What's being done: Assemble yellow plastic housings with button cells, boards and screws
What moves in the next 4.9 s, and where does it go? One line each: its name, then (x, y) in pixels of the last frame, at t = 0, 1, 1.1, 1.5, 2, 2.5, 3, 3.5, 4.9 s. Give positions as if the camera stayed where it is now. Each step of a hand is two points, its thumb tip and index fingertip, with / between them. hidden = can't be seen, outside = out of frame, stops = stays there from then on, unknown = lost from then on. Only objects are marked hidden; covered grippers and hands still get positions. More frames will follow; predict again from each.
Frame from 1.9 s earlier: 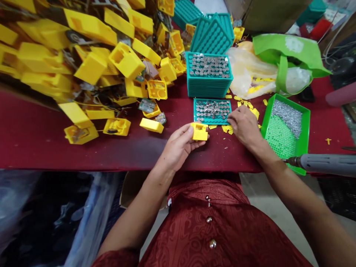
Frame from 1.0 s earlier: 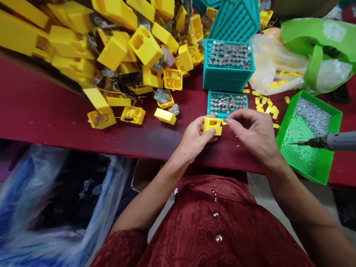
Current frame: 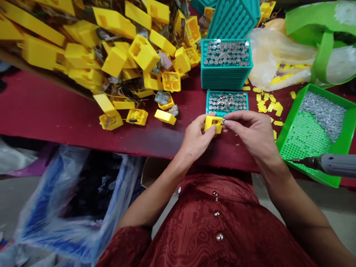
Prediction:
yellow plastic housing: (214, 125) (196, 122) (199, 123) (205, 124) (212, 124) (214, 124) (218, 121) (221, 130) (213, 125)
left hand: (215, 127)/(216, 116) (197, 118)/(197, 113) (200, 119)/(200, 114) (209, 127)/(206, 115) (213, 131)/(214, 116) (219, 128)/(216, 117) (226, 127)/(222, 114) (229, 133)/(225, 122) (218, 128)/(213, 116)
right hand: (222, 121)/(222, 119) (217, 112)/(213, 116) (215, 112)/(213, 116) (215, 117)/(212, 119) (218, 125)/(219, 128) (226, 116)/(237, 118) (216, 126)/(218, 126) (229, 124)/(228, 127) (227, 123)/(225, 122)

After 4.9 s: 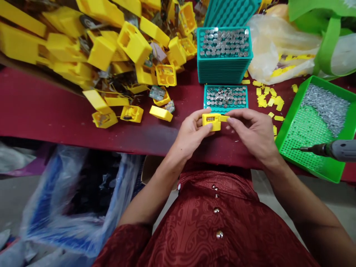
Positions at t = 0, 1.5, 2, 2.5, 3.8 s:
yellow plastic housing: (211, 122) (218, 132) (232, 126) (246, 130) (245, 131)
grey electric screwdriver: (338, 150) (338, 150) (338, 150) outside outside
small yellow battery cover: (224, 118) (217, 130) (232, 123) (245, 128) (245, 128)
left hand: (217, 125)/(211, 111) (224, 137)/(220, 125) (243, 133)/(231, 119) (260, 139)/(245, 123) (259, 133)/(245, 123)
right hand: (226, 118)/(224, 118) (217, 130)/(221, 127) outside outside outside/(353, 91)

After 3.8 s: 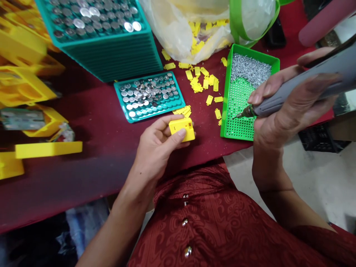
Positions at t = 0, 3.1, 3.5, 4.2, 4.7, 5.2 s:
yellow plastic housing: (49, 149) (49, 149) (49, 149) (48, 181) (39, 182) (115, 162)
small wired circuit board: (66, 133) (66, 133) (66, 133) (76, 167) (71, 167) (143, 153)
small round black buzzer: hidden hidden hidden (35, 163) (57, 147) (133, 137)
grey electric screwdriver: (306, 85) hidden (259, 115) stops
left hand: (193, 129)/(182, 119) (146, 171)/(142, 166) (130, 176)/(125, 175) (51, 184)/(31, 169) (14, 189)/(36, 163) (108, 141)/(128, 161)

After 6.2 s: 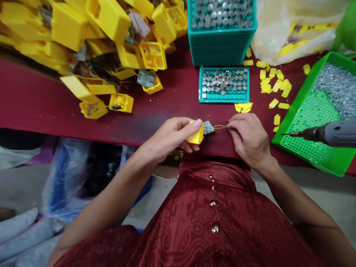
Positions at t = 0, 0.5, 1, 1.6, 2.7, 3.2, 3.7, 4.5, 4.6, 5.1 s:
yellow plastic housing: (196, 133) (195, 138) (202, 128) (200, 124) (211, 149) (218, 122) (219, 126) (221, 121) (221, 122) (218, 122)
small wired circuit board: (208, 128) (206, 129) (215, 122) (218, 115) (231, 137) (231, 103) (231, 109) stops
small round black buzzer: (228, 125) (227, 132) (235, 122) (242, 105) (244, 115) (227, 125) (225, 129) (226, 125) (226, 125) (222, 125)
left hand: (215, 122)/(201, 136) (209, 124)/(201, 136) (212, 112)/(207, 120) (203, 99)/(210, 124) (214, 132)/(227, 151) (215, 114)/(224, 108) (222, 121)/(228, 113) (228, 121)/(228, 108) (227, 121)/(229, 107) (223, 120)/(226, 107)
right hand: (232, 126)/(226, 129) (230, 133)/(224, 130) (240, 118)/(235, 119) (241, 107)/(239, 105) (244, 115)/(242, 118) (231, 126)/(228, 126) (226, 130)/(223, 130) (228, 125)/(222, 124) (228, 124)/(223, 125) (226, 126)/(220, 126)

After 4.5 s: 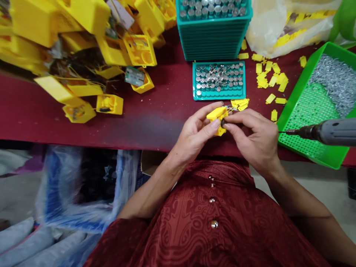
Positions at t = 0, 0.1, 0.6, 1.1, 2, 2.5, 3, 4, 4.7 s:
yellow plastic housing: (217, 120) (218, 120) (214, 120) (207, 120) (194, 120) (184, 125) (188, 127) (193, 125) (191, 126)
small wired circuit board: (230, 110) (231, 109) (229, 108) (225, 110) (204, 104) (183, 143) (192, 144) (194, 145) (196, 145)
small round black buzzer: (224, 123) (223, 123) (219, 124) (212, 124) (199, 124) (191, 129) (192, 132) (196, 130) (195, 132)
left hand: (225, 120)/(225, 105) (224, 120)/(226, 104) (220, 118)/(222, 104) (231, 122)/(216, 107) (206, 126)/(202, 110) (189, 128)/(198, 112) (192, 124)/(198, 112) (198, 139)/(198, 111) (200, 136)/(203, 113)
right hand: (225, 123)/(219, 123) (225, 122)/(220, 123) (223, 124)/(217, 125) (240, 119)/(236, 107) (208, 105)/(213, 109) (196, 145)/(189, 150) (207, 143)/(197, 149) (204, 144)/(201, 147) (206, 146)/(202, 148)

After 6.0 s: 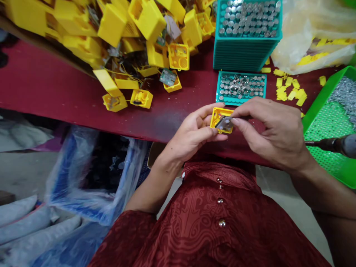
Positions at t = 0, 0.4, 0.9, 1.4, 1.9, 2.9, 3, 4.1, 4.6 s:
left hand: (224, 132)/(226, 106) (229, 131)/(228, 104) (228, 130)/(228, 101) (225, 129)/(227, 102) (231, 129)/(227, 102) (237, 123)/(226, 107) (236, 120)/(225, 107) (225, 120)/(221, 107) (232, 120)/(228, 107)
right hand: (232, 119)/(228, 122) (237, 118)/(234, 125) (239, 120)/(238, 126) (238, 120)/(235, 127) (236, 120)/(232, 125) (236, 117)/(226, 121) (239, 117)/(225, 117) (231, 121)/(226, 123) (252, 131)/(248, 123)

